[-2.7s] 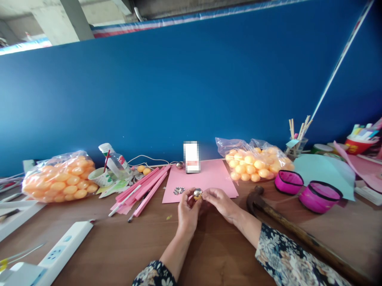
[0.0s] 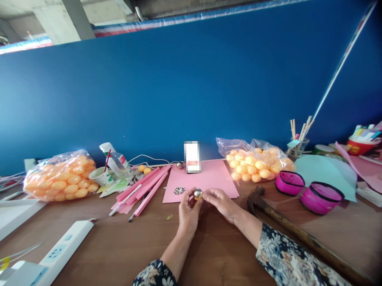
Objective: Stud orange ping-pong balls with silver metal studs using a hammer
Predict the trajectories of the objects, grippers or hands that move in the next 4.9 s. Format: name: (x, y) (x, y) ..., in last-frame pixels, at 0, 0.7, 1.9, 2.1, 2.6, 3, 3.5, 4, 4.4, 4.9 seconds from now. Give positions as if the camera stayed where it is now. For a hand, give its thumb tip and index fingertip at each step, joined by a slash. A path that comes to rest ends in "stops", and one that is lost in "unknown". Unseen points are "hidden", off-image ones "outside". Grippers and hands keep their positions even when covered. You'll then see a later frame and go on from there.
left hand: (203, 197)/(196, 188) (202, 199)/(195, 189) (203, 200)/(196, 190) (203, 198)/(197, 188) (199, 196)/(196, 189) (197, 194)/(197, 189) (197, 194)/(198, 189) (197, 194)/(200, 189) (194, 193)/(199, 189) (199, 197)/(195, 188)
right hand: (204, 195)/(202, 199) (203, 195)/(204, 199) (201, 195)/(204, 197) (204, 193)/(205, 196) (203, 195)/(204, 198) (204, 194)/(203, 192) (200, 201)/(199, 192) (200, 202)/(199, 193) (199, 203)/(199, 193) (199, 208)/(200, 190)

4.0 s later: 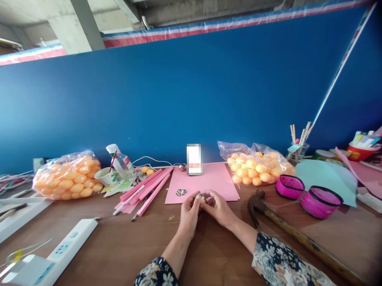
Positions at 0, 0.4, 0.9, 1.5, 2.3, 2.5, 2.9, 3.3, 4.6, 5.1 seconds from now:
orange ping-pong ball with silver studs: (202, 199) (200, 199) (201, 199) (200, 198) (203, 230) (203, 229) (198, 220) (200, 222) (202, 221) (204, 223)
claw hammer with wooden handle: (286, 226) (286, 226) (286, 226) (286, 226) (286, 226) (286, 226) (286, 226) (286, 226) (247, 249) (239, 240)
left hand: (199, 195)/(201, 191) (196, 194)/(201, 191) (201, 198)/(197, 190) (199, 195)/(196, 190) (205, 241)/(206, 219) (204, 242)/(206, 218) (200, 222)/(205, 214) (202, 223)/(204, 215) (208, 229)/(203, 212) (209, 231)/(205, 214)
right hand: (201, 203)/(201, 195) (200, 204)/(201, 195) (201, 210)/(202, 192) (204, 209)/(201, 194) (204, 204)/(207, 197) (204, 203)/(206, 197) (206, 200)/(205, 196) (233, 216)/(228, 204) (257, 276)/(246, 264) (239, 260)/(233, 247)

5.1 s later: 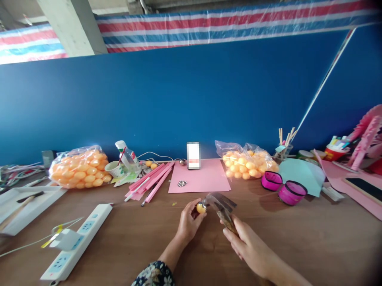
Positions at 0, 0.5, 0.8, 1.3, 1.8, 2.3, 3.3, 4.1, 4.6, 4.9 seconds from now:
left hand: (205, 213)/(201, 201) (205, 214)/(202, 202) (205, 216)/(203, 204) (204, 214)/(203, 200) (204, 213)/(200, 200) (203, 209)/(199, 198) (203, 210)/(198, 199) (203, 213)/(199, 201) (202, 210)/(198, 199) (199, 208)/(194, 198)

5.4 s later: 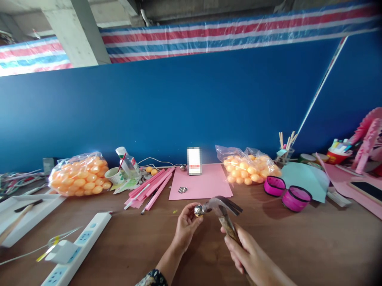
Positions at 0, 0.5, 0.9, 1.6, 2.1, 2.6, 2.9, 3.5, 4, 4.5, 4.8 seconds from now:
orange ping-pong ball with silver studs: (199, 211) (201, 216) (203, 217) (201, 213) (201, 213) (201, 214) (201, 216) (186, 246) stops
claw hammer with wooden handle: (228, 224) (225, 228) (225, 227) (260, 211) (260, 210) (260, 210) (255, 209) (276, 222) stops
silver metal stud: hidden hidden hidden hidden hidden hidden hidden hidden hidden (191, 188) (196, 197)
left hand: (203, 218)/(198, 205) (206, 222)/(202, 208) (207, 223)/(203, 209) (205, 220)/(201, 207) (205, 220)/(201, 207) (205, 220)/(201, 208) (205, 223)/(201, 210) (189, 257)/(186, 236) (188, 255)/(186, 236) (189, 255)/(186, 236) (191, 259)/(190, 236)
right hand: (225, 235)/(221, 230) (224, 239)/(221, 234) (227, 235)/(223, 236) (268, 219)/(265, 213) (267, 217)/(265, 209) (269, 216)/(267, 209) (255, 217)/(252, 204) (195, 190)/(194, 193) (188, 189)/(187, 191) (193, 188)/(191, 189) (198, 196)/(196, 197)

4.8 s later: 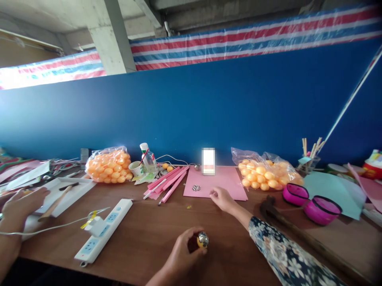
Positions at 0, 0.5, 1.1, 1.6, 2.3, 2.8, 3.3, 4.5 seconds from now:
orange ping-pong ball with silver studs: (202, 240) (212, 191) (212, 194) (216, 196) stops
silver metal stud: (211, 195) (223, 199) (223, 199) (223, 197) (222, 197) hidden hidden hidden
left hand: (205, 251)/(204, 230) (215, 194)/(212, 184) (216, 198)/(211, 187) (220, 201)/(216, 191) stops
right hand: (212, 194)/(210, 195) (225, 201)/(223, 202) (225, 198)/(224, 200) (226, 198)/(225, 199) (224, 199)/(224, 201) (222, 200)/(222, 202) stops

